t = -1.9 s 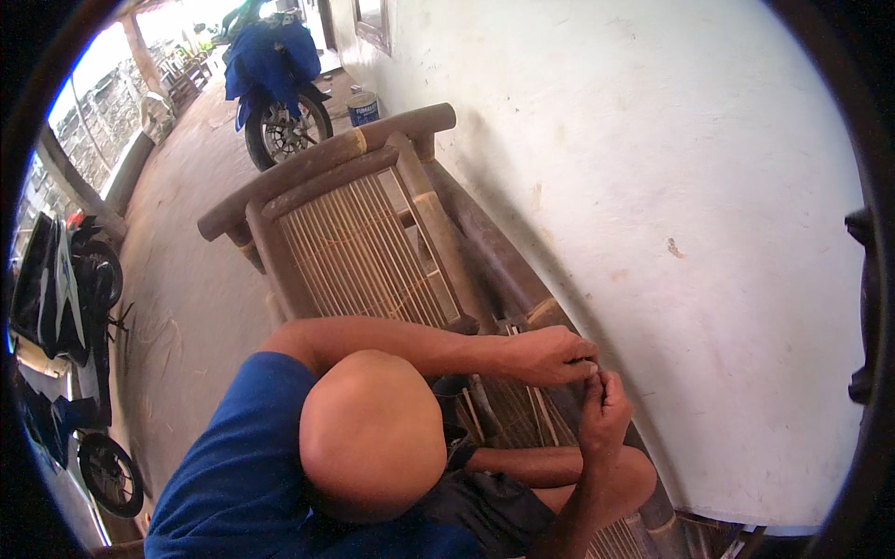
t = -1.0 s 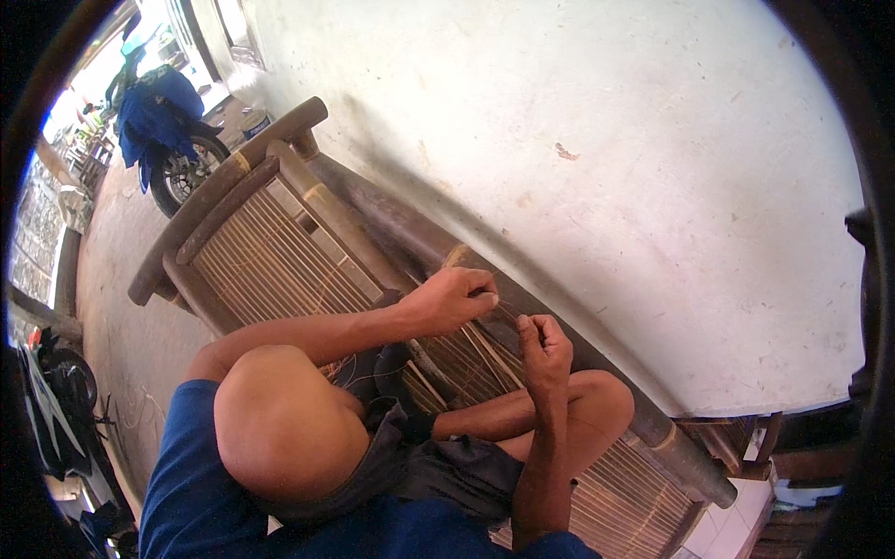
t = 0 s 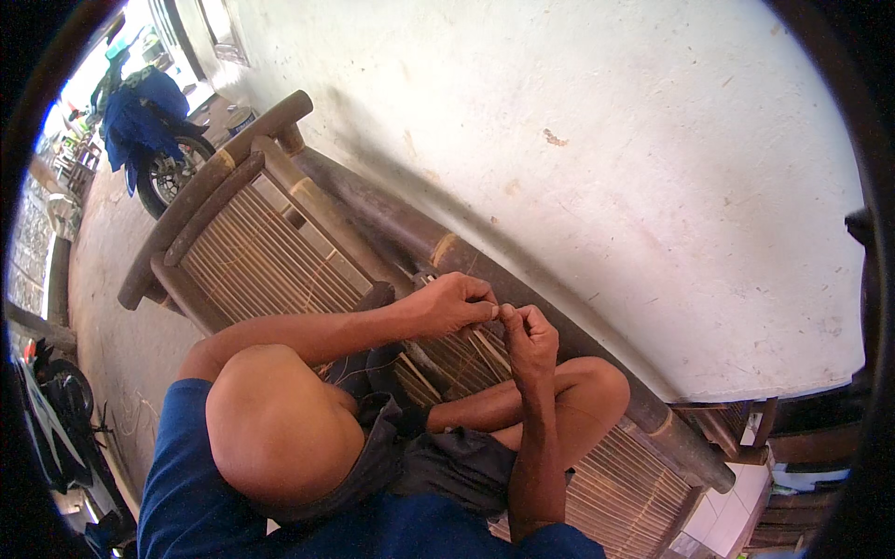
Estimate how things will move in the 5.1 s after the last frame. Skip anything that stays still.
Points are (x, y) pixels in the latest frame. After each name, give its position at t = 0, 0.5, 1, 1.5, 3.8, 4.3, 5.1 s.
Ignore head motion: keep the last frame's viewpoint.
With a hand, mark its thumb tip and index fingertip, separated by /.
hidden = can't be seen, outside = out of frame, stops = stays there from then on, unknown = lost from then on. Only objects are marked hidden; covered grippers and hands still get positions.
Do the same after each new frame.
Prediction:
thin orange binding string: (501, 309) (505, 307) (500, 308) (500, 310) hidden (188, 213) (230, 190)
left hand: (495, 311)/(484, 320) (493, 305)/(483, 306) (493, 304)/(483, 305) (495, 309)/(486, 311) (227, 259)/(226, 254) (175, 217)/(171, 223) (224, 192)/(221, 192)
right hand: (506, 308)/(503, 325) (520, 306)/(509, 306) (510, 309)/(501, 313) (510, 309)/(504, 314) (668, 312)/(645, 303) (565, 320)/(567, 328) (520, 385)/(529, 392)

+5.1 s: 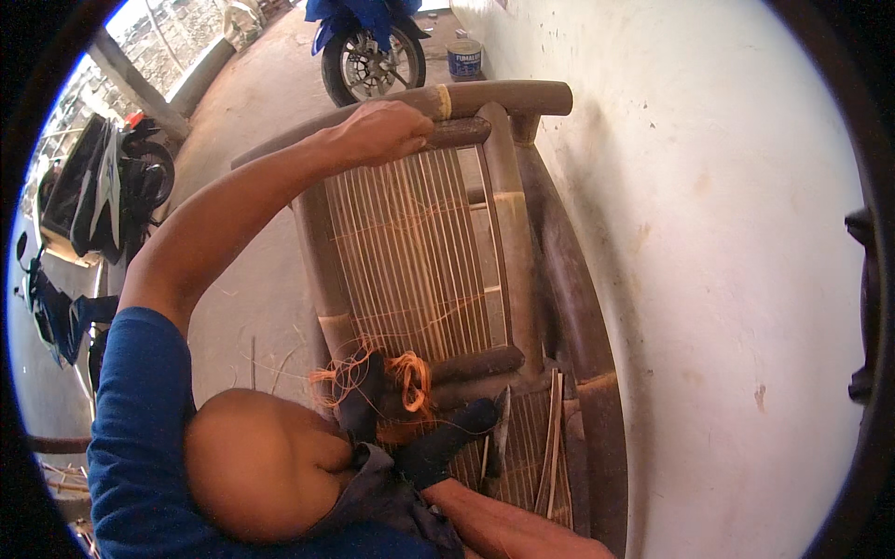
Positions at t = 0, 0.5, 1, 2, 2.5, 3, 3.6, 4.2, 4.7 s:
thin orange binding string: (431, 141) (414, 137) (394, 133) (406, 284) (461, 210) (488, 219) (513, 192) (523, 189) (526, 183)
left hand: (422, 139)/(418, 136) (437, 79)/(431, 75) (392, 124)/(381, 122) (386, 295)/(390, 290) (435, 201)/(432, 214) (465, 198)/(463, 214) (502, 185)/(505, 202) (519, 189)/(515, 209) (510, 184)/(507, 200)
right hand: (544, 490)/(544, 498) (524, 480)/(526, 486) (502, 466)/(505, 471) (474, 238)/(470, 210) (491, 230)/(483, 235) (517, 245)/(523, 255) (521, 191)/(531, 202) (525, 179)/(538, 191) (551, 170)/(558, 167)

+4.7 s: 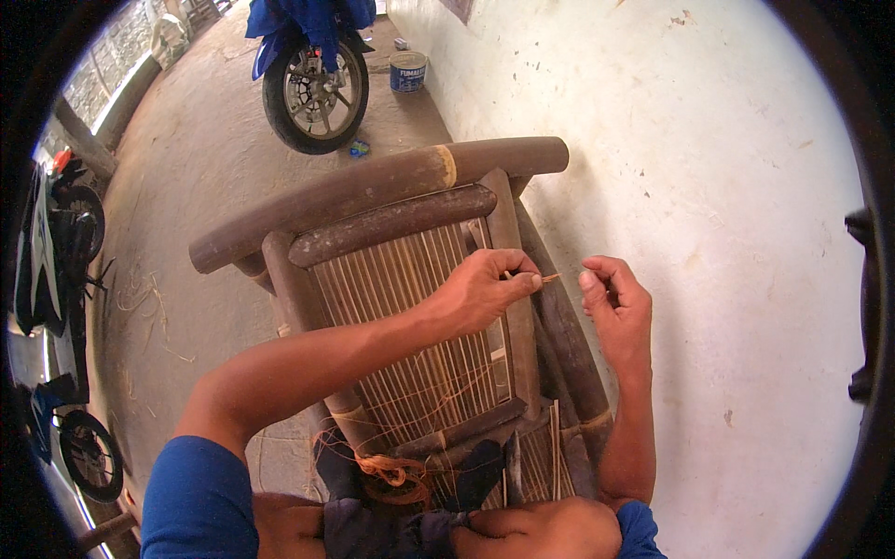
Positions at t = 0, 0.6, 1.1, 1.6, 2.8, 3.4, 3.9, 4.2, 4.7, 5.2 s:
thin orange binding string: (550, 278) (541, 282) (547, 285) (532, 281) (508, 283) (495, 290) stops
left hand: (538, 283)/(528, 291) (536, 287)/(531, 291) (543, 285)/(535, 296) (518, 281)/(509, 292) (501, 284)/(499, 283) (492, 293)/(488, 304) (493, 288)/(487, 300) (489, 295)/(485, 286) (485, 287)/(483, 294) (489, 291)/(486, 298)
right hand: (582, 274)/(582, 263) (552, 288)/(549, 275) (554, 290)/(554, 284) (551, 281)/(555, 279) (513, 290)/(517, 286) (503, 297)/(503, 287) (499, 296)/(499, 292) (500, 295)/(495, 301) (500, 290)/(504, 282) (497, 299)/(502, 292)

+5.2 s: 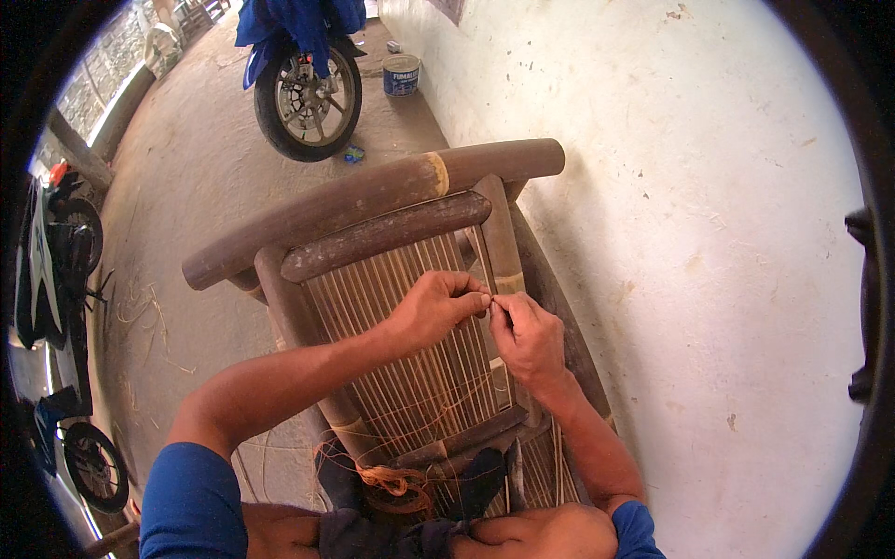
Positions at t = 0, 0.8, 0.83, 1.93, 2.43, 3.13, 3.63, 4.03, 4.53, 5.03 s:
thin orange binding string: (492, 299) (485, 353) (488, 351) (478, 291) (479, 290) (504, 250) (499, 279) (490, 291) stops
thin bamboo slat: (492, 310) (492, 310) (492, 310) (486, 324) (489, 323) (483, 325) (476, 356) (478, 352) (489, 332) (487, 314)
left hand: (486, 301)/(483, 307) (489, 366)/(460, 392) (493, 367)/(463, 392) (462, 293)/(472, 276) (467, 293)/(462, 279) (492, 266)/(477, 273) (490, 288)/(457, 280) (484, 294)/(463, 288) (478, 297)/(468, 284) (481, 300)/(492, 295)
right hand: (494, 309)/(499, 301) (486, 347)/(486, 360) (487, 345)/(484, 362) (503, 378)/(498, 381) (513, 373)/(504, 381) (547, 314)/(547, 309) (476, 283)/(469, 292) (473, 299)/(466, 307) (508, 334)/(516, 337) (493, 306)/(484, 300)

